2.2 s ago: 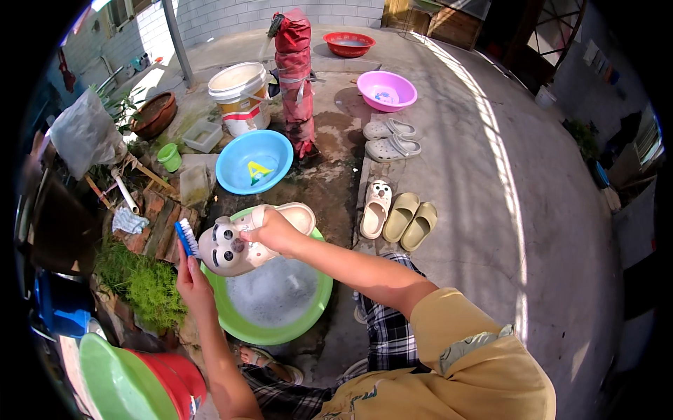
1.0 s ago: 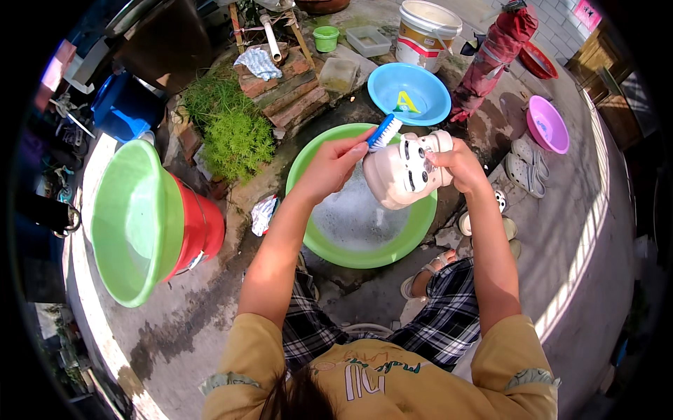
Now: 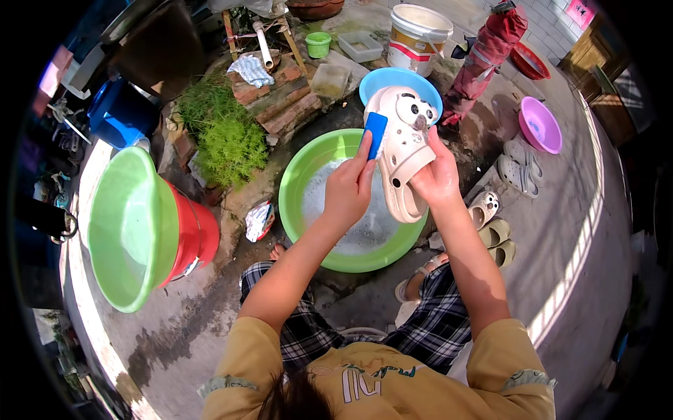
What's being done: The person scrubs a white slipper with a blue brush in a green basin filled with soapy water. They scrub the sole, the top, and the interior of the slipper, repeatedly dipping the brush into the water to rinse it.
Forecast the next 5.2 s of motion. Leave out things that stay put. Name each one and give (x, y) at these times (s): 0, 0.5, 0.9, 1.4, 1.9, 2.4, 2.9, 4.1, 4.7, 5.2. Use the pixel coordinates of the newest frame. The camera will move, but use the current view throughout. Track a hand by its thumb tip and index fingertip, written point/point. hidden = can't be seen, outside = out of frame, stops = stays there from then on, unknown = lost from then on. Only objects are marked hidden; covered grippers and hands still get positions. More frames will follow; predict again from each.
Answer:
white clog slipper with cartoon face: (403, 150) (409, 140) (407, 137) (399, 155) (405, 136) (390, 142) (391, 163) (414, 142) stops
blue scrub brush with red handle: (373, 139) (401, 157) (402, 155) (367, 128) (406, 168) (401, 146) (362, 124) (389, 133) (388, 129) (340, 110)
left hand: (373, 165)/(369, 133) (388, 177)/(389, 147) (390, 182)/(389, 147) (374, 161)/(369, 129) (397, 198)/(399, 163) (395, 177)/(395, 143) (363, 151)/(361, 122) (386, 162)/(385, 128) (378, 158)/(377, 126) (354, 139)/(343, 108)
right hand: (437, 126)/(408, 118) (431, 130)/(412, 119) (432, 129)/(411, 119) (433, 125)/(404, 118) (448, 118)/(410, 108) (447, 130)/(399, 119) (363, 167)/(354, 144) (389, 161)/(383, 155) (393, 156)/(394, 148) (401, 149)/(396, 137)

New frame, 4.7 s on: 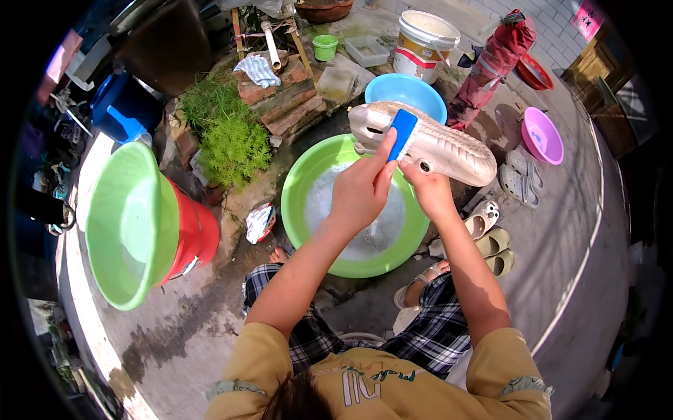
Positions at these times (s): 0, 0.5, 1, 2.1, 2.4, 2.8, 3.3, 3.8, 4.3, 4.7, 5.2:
white clog slipper with cartoon face: (424, 144) (425, 147) (431, 148) (422, 138) (421, 140) (423, 140) (427, 141) (421, 161) (418, 168) (427, 162) (428, 166)
blue scrub brush with red handle: (400, 136) (353, 114) (411, 149) (353, 128) (350, 137) (347, 163) (342, 177) (337, 187) (338, 191) (348, 187) (343, 192)
left hand: (388, 165)/(389, 133) (365, 145)/(355, 112) (396, 168)/(396, 135) (360, 140)/(369, 145) (357, 148)/(365, 150) (351, 154)/(356, 149) (343, 153)/(354, 150) (335, 147)/(354, 150) (338, 147)/(360, 148) (352, 155)/(369, 156) (349, 162)/(364, 155)
right hand: (403, 163)/(404, 156) (411, 157)/(406, 144) (420, 150)/(414, 137) (455, 144)/(431, 127) (453, 148)/(430, 127) (456, 148)/(434, 125) (454, 158)/(438, 133) (392, 218)/(393, 175) (383, 231)/(384, 184) (393, 202)/(391, 165) (396, 210)/(392, 183)

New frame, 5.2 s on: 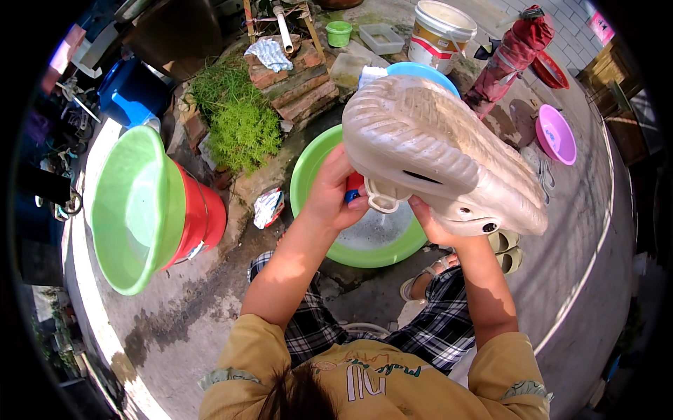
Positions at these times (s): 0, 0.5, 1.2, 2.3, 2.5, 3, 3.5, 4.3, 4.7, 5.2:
white clog slipper with cartoon face: (444, 157) (442, 151) (443, 152) (448, 156) (455, 153) (423, 140) (421, 156) (409, 140) (426, 140) (429, 143)
blue scrub brush with red handle: (354, 181) (352, 131) (349, 118) (349, 123) (358, 122) (413, 142) (377, 112) (405, 146) (397, 130) (400, 139)
left hand: (362, 149)/(378, 142) (382, 166)/(386, 139) (379, 175)/(385, 143) (399, 182)/(395, 145) (393, 163)/(396, 145) (396, 164)/(405, 130) (381, 143)/(380, 114) (394, 166)/(401, 136) (385, 155)/(386, 125) (395, 164)/(393, 130)
right hand: (408, 201)/(406, 173) (411, 182)/(406, 163) (411, 186)/(408, 165) (423, 185)/(420, 158) (421, 184)/(420, 161) (449, 137)/(431, 121) (450, 139)/(425, 126) (428, 124)/(408, 116) (445, 128)/(430, 117) (472, 130)/(445, 113)

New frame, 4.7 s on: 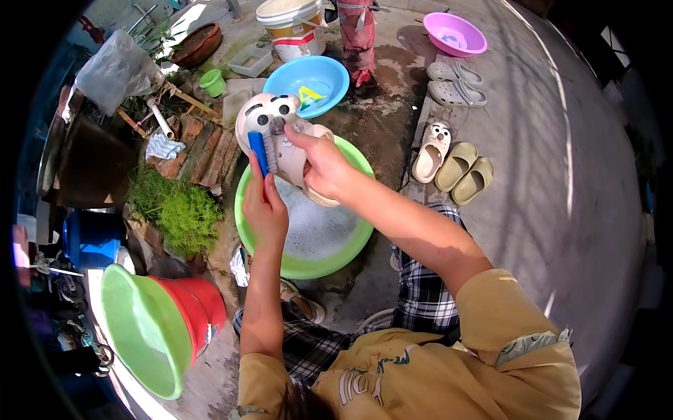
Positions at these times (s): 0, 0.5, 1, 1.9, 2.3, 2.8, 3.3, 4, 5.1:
white clog slipper with cartoon face: (287, 144) (297, 141) (286, 131) (313, 189) (290, 202) (270, 190) (279, 176) (278, 165) (285, 178)
blue scrub brush with red handle: (260, 154) (267, 159) (237, 156) (280, 151) (236, 165) (197, 179) (218, 158) (267, 164) (208, 164)
left hand: (265, 180)/(248, 158) (278, 181)/(256, 157) (239, 176)/(231, 158) (280, 176)/(265, 148) (270, 182)/(254, 182) (225, 181)/(225, 170) (228, 179)/(219, 163) (268, 188)/(255, 168) (203, 179)/(212, 169)
right hand: (291, 123)/(281, 120) (323, 101)/(294, 105) (288, 138)/(283, 120) (318, 220)/(313, 221) (317, 228)/(303, 225) (314, 199)/(288, 172) (313, 196)/(281, 158) (322, 188)/(292, 136) (334, 189)/(298, 163)

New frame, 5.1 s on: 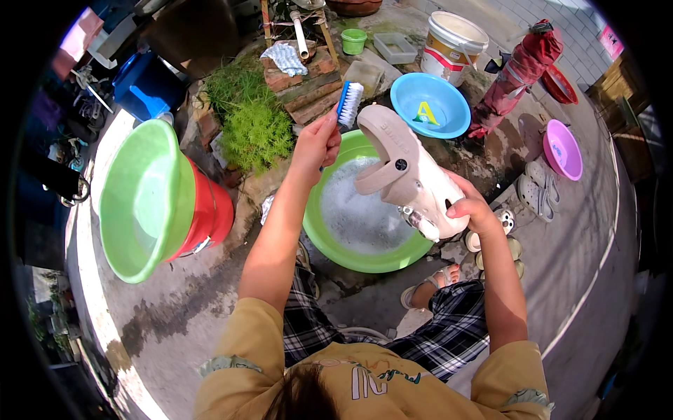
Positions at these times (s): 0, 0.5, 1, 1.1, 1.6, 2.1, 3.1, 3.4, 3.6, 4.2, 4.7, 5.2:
white clog slipper with cartoon face: (412, 174) (426, 162) (409, 175) (409, 174) (413, 176) (435, 154) (434, 175) (422, 172) (420, 176) (405, 195) (412, 187) (409, 186)
blue scrub brush with red handle: (348, 107) (381, 141) (383, 116) (380, 119) (377, 143) (332, 123) (390, 160) (398, 185) (390, 170) (389, 187) (386, 166) (381, 159)
left hand: (335, 116)/(345, 113) (369, 132)/(371, 154) (374, 143)/(377, 118) (370, 140)/(370, 118) (355, 151)/(368, 128) (326, 141)/(325, 124) (361, 163)/(351, 149) (391, 189)/(392, 182) (373, 173)/(379, 162) (385, 179)/(393, 174) (369, 163)/(374, 156) (361, 159)/(363, 151)
right hand: (451, 215)/(426, 170) (476, 188)/(437, 166) (447, 175)/(419, 167) (446, 179)/(419, 171) (451, 167)/(408, 172) (481, 176)/(451, 163) (478, 190)/(448, 175) (469, 184)/(434, 174) (463, 182)/(428, 174) (446, 179)/(418, 180) (455, 174)/(428, 177) (450, 173)/(424, 176)

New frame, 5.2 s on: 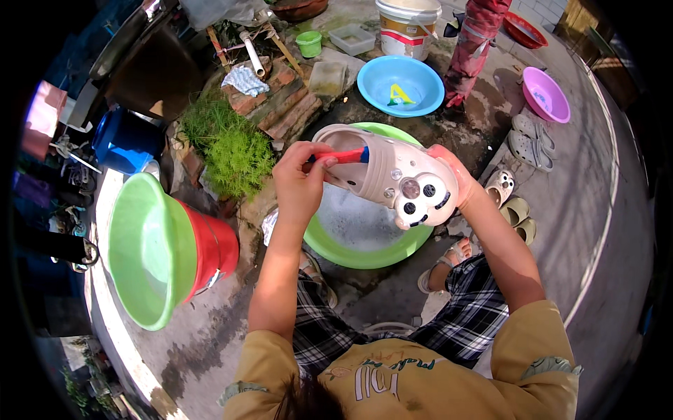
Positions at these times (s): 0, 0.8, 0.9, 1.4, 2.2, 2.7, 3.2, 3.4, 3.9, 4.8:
white clog slipper with cartoon face: (389, 174) (411, 166) (410, 165) (396, 164) (432, 152) (431, 151) (405, 128) (407, 146) (398, 163) (386, 141)
blue scrub brush with red handle: (351, 156) (366, 172) (365, 170) (358, 169) (346, 169) (352, 139) (413, 157) (331, 110) (384, 133) (328, 104)
left hand: (331, 162)/(332, 154) (339, 172)/(342, 167) (329, 165)/(330, 161) (384, 186)/(386, 181) (302, 168)/(306, 164) (294, 162)/(342, 159) (391, 179)/(377, 169) (337, 144)/(338, 144) (373, 173)/(377, 180) (326, 135)/(351, 152)
right hand: (427, 151)/(402, 161) (449, 154)/(423, 159) (454, 152)/(426, 156) (449, 157)/(411, 154) (487, 155)/(446, 139) (475, 146)/(434, 130) (463, 137)/(419, 126) (445, 141)/(413, 135) (426, 133)/(397, 145) (411, 147)/(384, 144)

